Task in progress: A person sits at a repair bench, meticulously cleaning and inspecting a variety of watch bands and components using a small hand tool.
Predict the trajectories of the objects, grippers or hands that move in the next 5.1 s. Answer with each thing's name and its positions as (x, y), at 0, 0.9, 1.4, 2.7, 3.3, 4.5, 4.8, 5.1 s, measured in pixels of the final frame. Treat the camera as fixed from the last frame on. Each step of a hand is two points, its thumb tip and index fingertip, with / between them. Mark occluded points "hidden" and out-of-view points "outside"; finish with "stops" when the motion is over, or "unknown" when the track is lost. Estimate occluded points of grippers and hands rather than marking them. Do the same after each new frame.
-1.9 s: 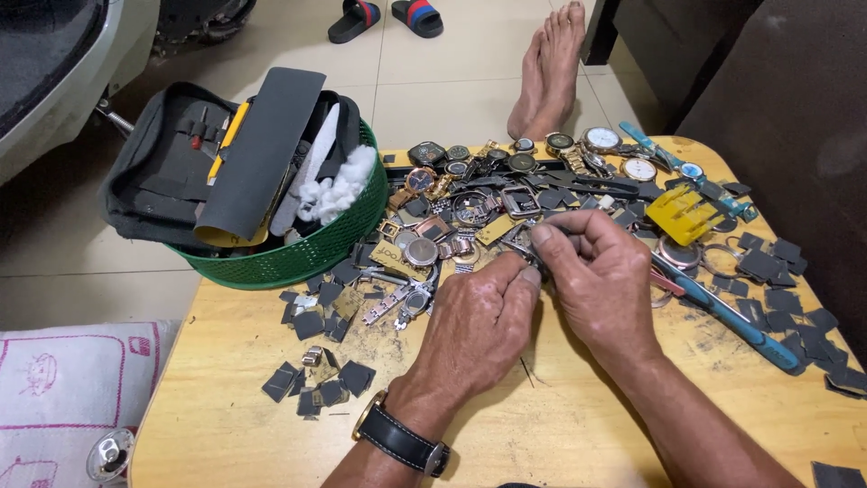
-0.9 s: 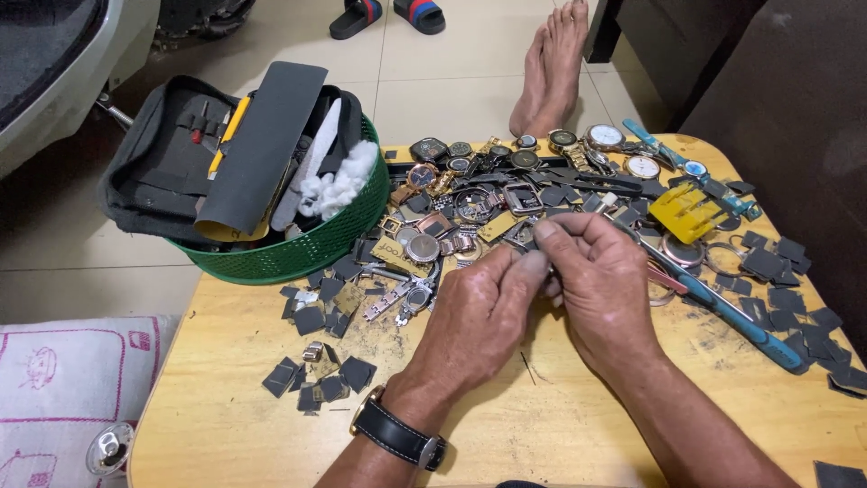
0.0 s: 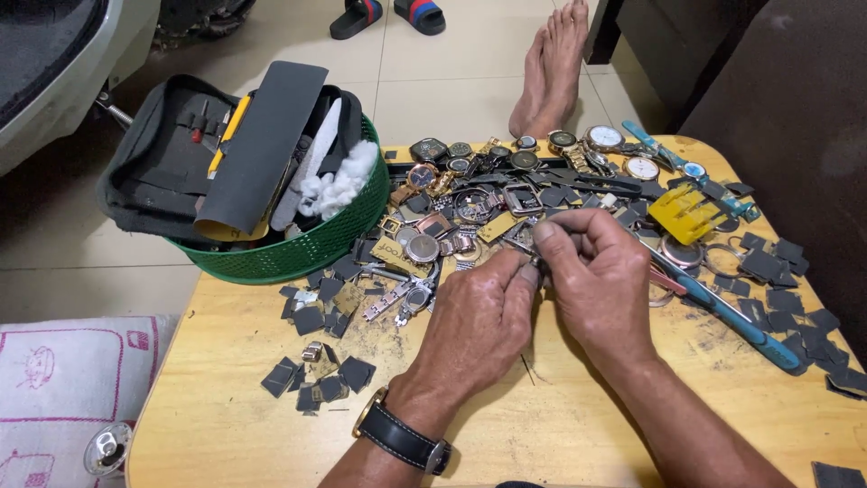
left hand: (516, 270)/(537, 285) (524, 267)/(544, 279) (528, 262)/(545, 277) (522, 264)/(539, 277) (535, 268)/(557, 277) (521, 261)/(544, 275) (519, 258)/(544, 276) (527, 263)/(550, 274)

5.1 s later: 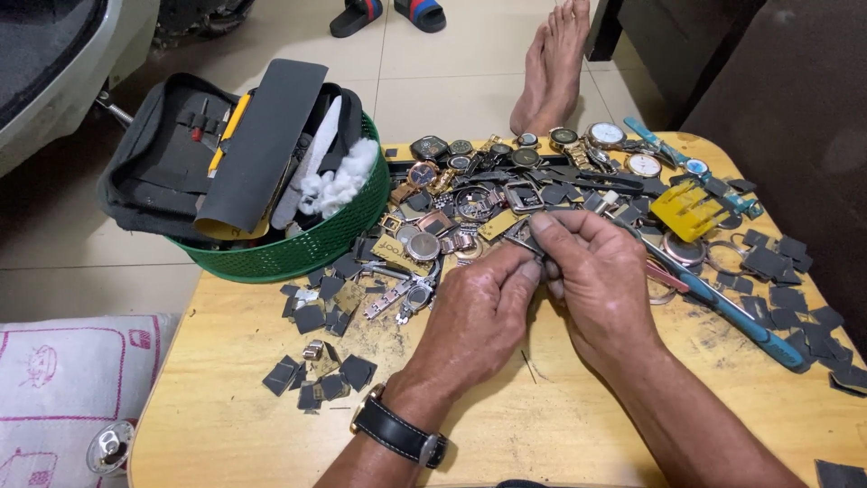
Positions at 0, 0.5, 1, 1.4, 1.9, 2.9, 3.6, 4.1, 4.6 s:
small dark gray sandpaper piece: (536, 237) (531, 237) (520, 234) (528, 241) (531, 252) (527, 251) (525, 255) (518, 251) (529, 253)
left hand: (525, 262)/(549, 273) (525, 259)/(548, 273) (521, 261)/(541, 275) (522, 259)/(543, 273) (518, 261)/(541, 267) (521, 260)/(540, 279) (515, 256)/(538, 268) (511, 260)/(526, 280) (515, 263)/(536, 273)
right hand: (536, 217)/(534, 221) (527, 213)/(528, 218) (525, 212)/(526, 217) (530, 216)/(531, 222) (534, 229)/(535, 231) (525, 228)/(525, 227) (527, 232)/(528, 236) (520, 227)/(526, 224) (531, 228)/(534, 231)

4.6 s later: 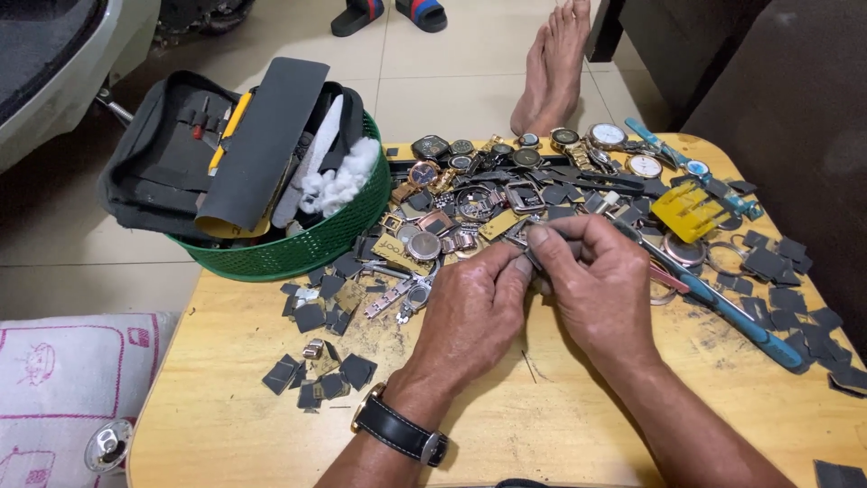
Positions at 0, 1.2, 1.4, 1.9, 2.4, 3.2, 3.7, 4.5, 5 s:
small dark gray sandpaper piece: (532, 252) (536, 240) (532, 254) (539, 234) (541, 244) (537, 247) (532, 257) stops

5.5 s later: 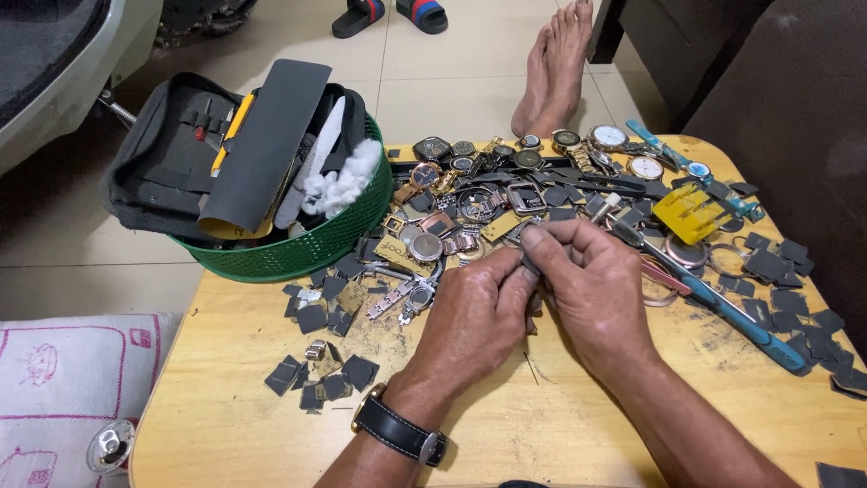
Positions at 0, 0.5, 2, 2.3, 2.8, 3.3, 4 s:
small dark gray sandpaper piece: (528, 258) (528, 251) (531, 248) (528, 248) (527, 249) (540, 241) (533, 245)
right hand: (525, 232)/(527, 236) (525, 218)/(524, 222) (525, 216)/(524, 221) (535, 222)/(530, 231) (538, 219)/(535, 229) (542, 220)/(542, 225) (534, 229)/(535, 226)

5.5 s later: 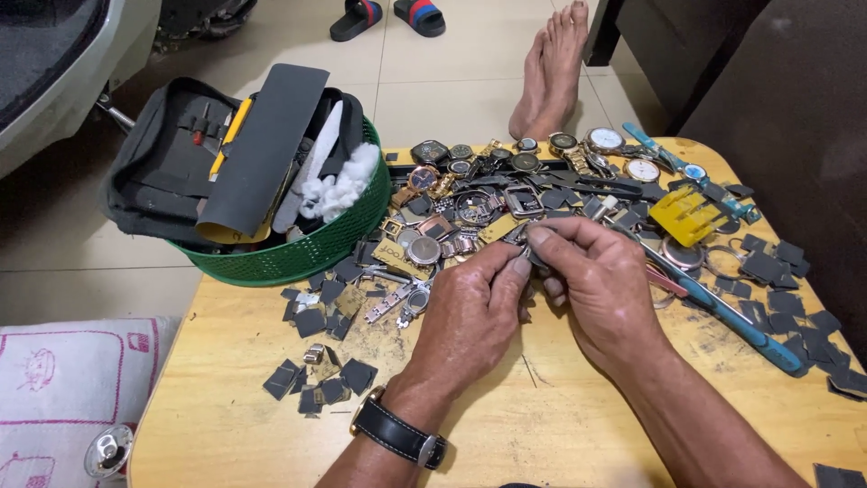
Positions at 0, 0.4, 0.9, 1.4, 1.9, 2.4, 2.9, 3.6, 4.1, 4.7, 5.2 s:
right hand: (531, 232)/(530, 227) (529, 231)/(529, 225) (533, 235)/(534, 225) (529, 230)/(527, 229) (550, 230)/(546, 212) (533, 241)/(532, 231) (534, 247)/(524, 234) (530, 234)/(523, 221) (532, 235)/(527, 224) (524, 234)/(524, 229) (524, 239)/(528, 233)

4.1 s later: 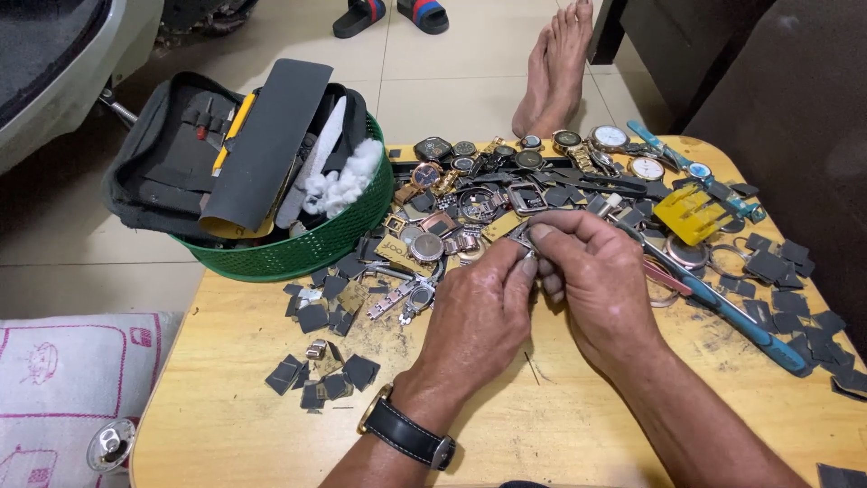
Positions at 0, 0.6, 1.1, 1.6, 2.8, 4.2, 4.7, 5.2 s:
small dark gray sandpaper piece: (530, 236) (529, 243) (523, 247) (526, 238) (526, 255) (533, 247) (527, 242) (527, 254)
right hand: (537, 231)/(531, 220) (529, 230)/(529, 225) (528, 235)/(533, 229) (526, 228)/(531, 221) (524, 229)/(525, 228) (529, 216)/(529, 210) stops

